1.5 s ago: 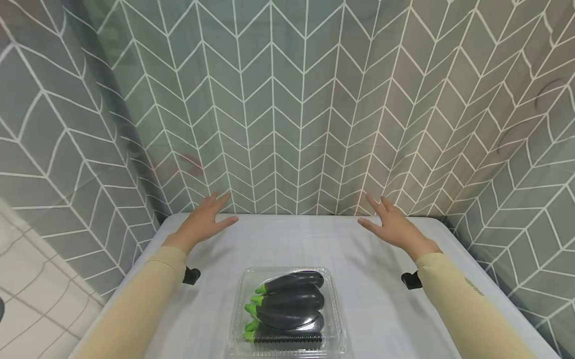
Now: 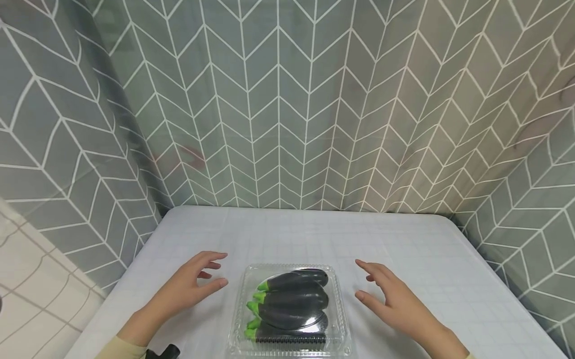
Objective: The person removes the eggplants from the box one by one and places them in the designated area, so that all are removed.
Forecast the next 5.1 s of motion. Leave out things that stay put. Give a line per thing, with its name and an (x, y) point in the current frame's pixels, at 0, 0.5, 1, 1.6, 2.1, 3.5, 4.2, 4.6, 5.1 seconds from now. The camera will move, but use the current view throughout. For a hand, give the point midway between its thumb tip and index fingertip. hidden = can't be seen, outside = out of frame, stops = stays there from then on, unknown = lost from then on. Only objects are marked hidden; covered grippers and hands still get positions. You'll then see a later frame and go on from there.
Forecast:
clear plastic box lid: (289, 306) (289, 306) (289, 306) (288, 307) (287, 307) (287, 303) (287, 297) (286, 286) (288, 269)
left hand: (223, 271) (220, 301) (224, 334) (220, 351) (221, 356) (227, 349) (224, 343) (221, 321) (223, 284)
right hand: (356, 280) (348, 308) (351, 346) outside unknown

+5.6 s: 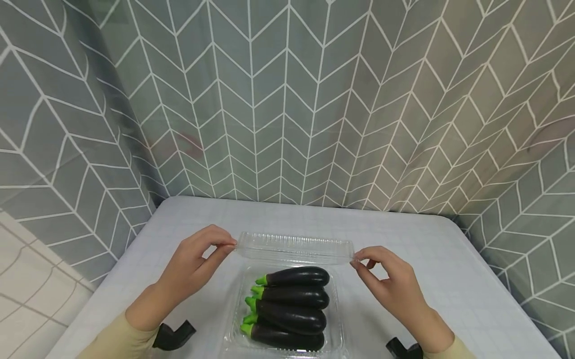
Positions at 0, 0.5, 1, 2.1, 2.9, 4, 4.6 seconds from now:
clear plastic box lid: (294, 250) (293, 239) (292, 232) (289, 233) (287, 239) stops
left hand: (230, 250) (234, 221) (234, 224) (247, 227) (247, 234) (233, 245) (226, 283)
right hand: (355, 264) (347, 251) (343, 241) (327, 238) (325, 245) stops

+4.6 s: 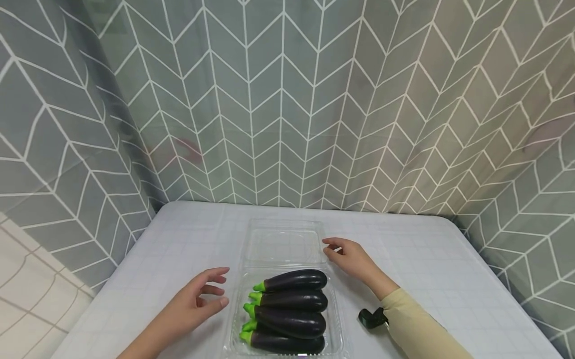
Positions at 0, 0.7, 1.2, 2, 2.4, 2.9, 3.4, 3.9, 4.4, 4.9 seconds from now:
purple eggplant with green stem: (294, 280) (294, 280) (294, 280) (294, 280) (294, 280) (292, 281) (293, 278) (294, 278) (295, 267) (310, 256)
left hand: (225, 286) (230, 306) stops
right hand: (322, 248) (321, 248) (321, 247) (303, 261) (293, 278) (291, 283) (293, 281) (291, 281) (291, 270) (309, 259)

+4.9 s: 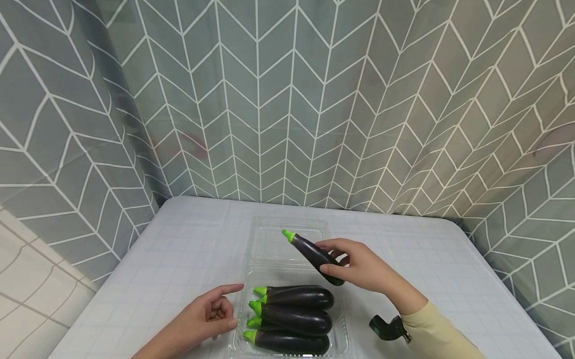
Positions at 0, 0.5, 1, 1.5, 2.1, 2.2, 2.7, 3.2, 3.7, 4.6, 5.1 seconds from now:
purple eggplant with green stem: (315, 256) (341, 253) (367, 255) (388, 256) (415, 259) (418, 259) (435, 259) (449, 260) (454, 265) stops
right hand: (317, 260) (344, 255) (370, 254) (391, 254) (417, 256) (420, 256) (438, 257) (453, 258) (460, 260) (459, 259) (465, 257)

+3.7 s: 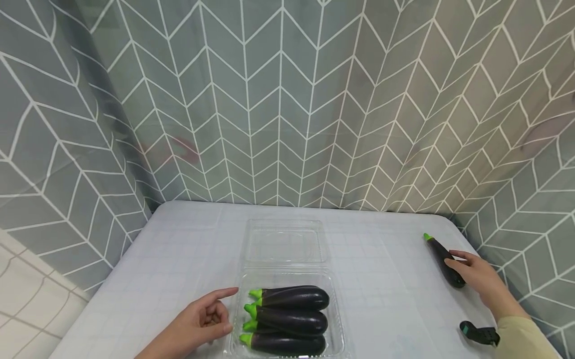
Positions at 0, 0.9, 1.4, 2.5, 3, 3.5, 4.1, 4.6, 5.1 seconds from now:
right hand: (453, 255) (452, 255) (457, 252) (415, 231) (385, 235) (358, 242) (328, 252) (311, 262) (298, 281)

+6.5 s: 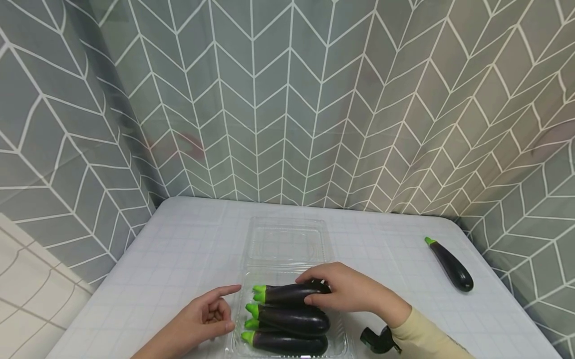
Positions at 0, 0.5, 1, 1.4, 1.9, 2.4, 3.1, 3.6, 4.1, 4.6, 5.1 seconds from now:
purple eggplant with green stem: (296, 293) (297, 285) (303, 276) (315, 271) (331, 265) (345, 264) (358, 260) (369, 258) (381, 257) (390, 256) (400, 256)
right hand: (299, 296) (302, 288) (309, 282) (320, 276) (338, 271) (351, 268) (364, 264) (376, 261) (386, 259) (397, 259) (408, 258)

